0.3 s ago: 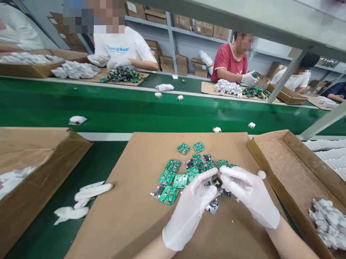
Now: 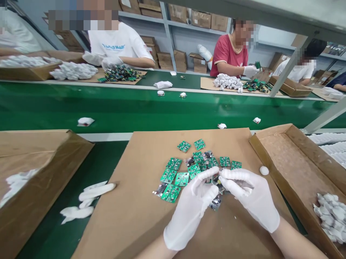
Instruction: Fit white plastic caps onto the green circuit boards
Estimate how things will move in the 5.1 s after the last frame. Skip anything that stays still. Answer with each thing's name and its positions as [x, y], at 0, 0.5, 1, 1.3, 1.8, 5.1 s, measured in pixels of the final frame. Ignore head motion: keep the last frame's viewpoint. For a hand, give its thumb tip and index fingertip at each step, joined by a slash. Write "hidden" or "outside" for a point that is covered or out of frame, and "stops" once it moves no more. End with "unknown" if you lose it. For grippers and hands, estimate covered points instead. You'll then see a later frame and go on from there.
green circuit board: [217, 181] [216, 182] [215, 185] [211, 188] [217, 191] hidden
left hand: [220, 183]/[218, 171] [218, 181]/[216, 170] [221, 187]/[217, 174] [220, 189]/[221, 178] [221, 192]/[222, 178] unknown
right hand: [223, 183]/[222, 178] [228, 183]/[218, 171] unknown

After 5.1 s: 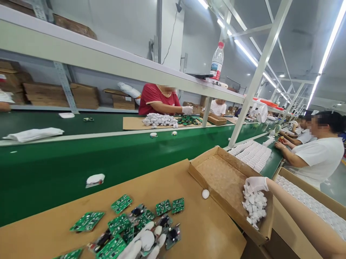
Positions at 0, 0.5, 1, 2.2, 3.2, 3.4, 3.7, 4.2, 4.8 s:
green circuit board: hidden hidden [147, 250] [155, 251] outside outside outside outside outside
white plastic cap: hidden hidden [148, 241] [155, 245] outside outside outside outside outside
handful of white plastic caps: [251, 191] [250, 188] hidden [187, 213] stops
right hand: [239, 190]/[238, 187] [243, 183]/[244, 182] unknown

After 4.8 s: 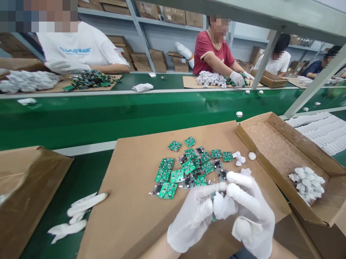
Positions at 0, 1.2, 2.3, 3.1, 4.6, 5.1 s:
green circuit board: [219, 206] [221, 210] [241, 233] [237, 226] [223, 202] [227, 211]
white plastic cap: [218, 205] [220, 207] [246, 237] [242, 229] [221, 198] [227, 209]
right hand: [235, 225]/[231, 190] [231, 222]/[222, 187] [249, 191]/[240, 172] [235, 185]/[243, 163] [239, 226]/[245, 189] [246, 240]/[239, 196]

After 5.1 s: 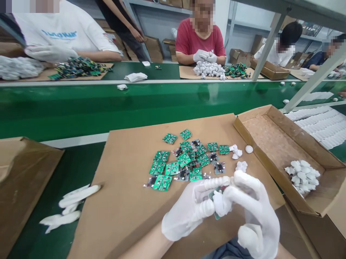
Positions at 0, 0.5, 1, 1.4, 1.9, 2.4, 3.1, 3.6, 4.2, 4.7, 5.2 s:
green circuit board: [218, 204] [220, 202] [223, 213] [220, 213] [220, 210] [217, 207] [220, 194] [222, 193] [216, 191] [219, 197] [219, 206]
white plastic cap: [219, 202] [221, 209] [225, 222] [220, 218] [221, 206] [218, 206] [219, 190] [222, 189] [216, 186] [218, 193] [218, 203]
left hand: [224, 203]/[234, 183] [226, 214]/[230, 179] [230, 237]/[237, 194] [228, 220]/[236, 191] [212, 199]/[224, 218] [225, 196]/[215, 217] [212, 187]/[215, 210] [221, 187]/[211, 211] [208, 182]/[224, 179] [208, 197]/[219, 171] [206, 205]/[229, 183]
right hand: [237, 232]/[232, 189] [229, 231]/[234, 190] [237, 243]/[234, 204] outside/[240, 182] [223, 230]/[231, 182] [221, 227]/[207, 190] [231, 226]/[224, 169] [207, 206]/[209, 175] [233, 232]/[230, 168] [243, 232]/[234, 184] [238, 229]/[234, 178]

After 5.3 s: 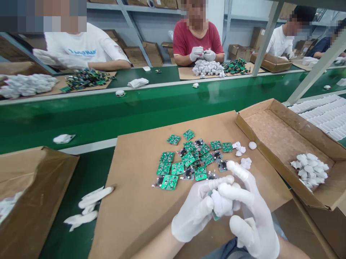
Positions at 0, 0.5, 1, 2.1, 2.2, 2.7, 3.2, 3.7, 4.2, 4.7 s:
green circuit board: [220, 206] [215, 192] [220, 189] [224, 191] [224, 192] [208, 156] [201, 111] stops
white plastic cap: [219, 203] [216, 188] [220, 186] [224, 187] [223, 187] [207, 153] [200, 110] stops
left hand: [213, 205]/[236, 184] [211, 179]/[217, 203] [214, 180]/[215, 201] [215, 181]/[214, 203] [211, 180]/[223, 194] [191, 160]/[220, 165] [213, 162]/[216, 161] [196, 184]/[227, 173] [182, 170]/[218, 162] [216, 182]/[218, 173]
right hand: [233, 229]/[224, 191] [218, 206]/[217, 170] [221, 209]/[214, 180] [225, 209]/[216, 175] [222, 216]/[223, 165] [208, 153]/[202, 133] unknown

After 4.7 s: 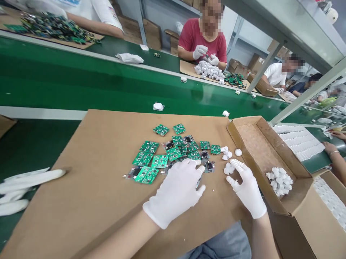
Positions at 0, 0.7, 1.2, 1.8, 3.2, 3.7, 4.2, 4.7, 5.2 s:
green circuit board: [198, 183] [203, 178] [199, 162] [200, 168] [203, 163] [206, 161] [206, 160] [203, 159] [206, 160]
left hand: [200, 183]/[203, 174] [206, 184]/[207, 172] [205, 164]/[201, 153] [210, 166]/[209, 162] [205, 162]/[200, 161] [203, 163]/[200, 165] [202, 183]/[204, 167] [201, 156]/[196, 167] [205, 162]/[203, 152]
right hand: [229, 176]/[230, 161] [233, 176]/[230, 167] [229, 176]/[220, 165] [237, 167]/[235, 169] [218, 195]/[212, 188] [209, 207]/[210, 187] [214, 189]/[208, 186] [205, 146]/[197, 149] [209, 149]/[202, 145]

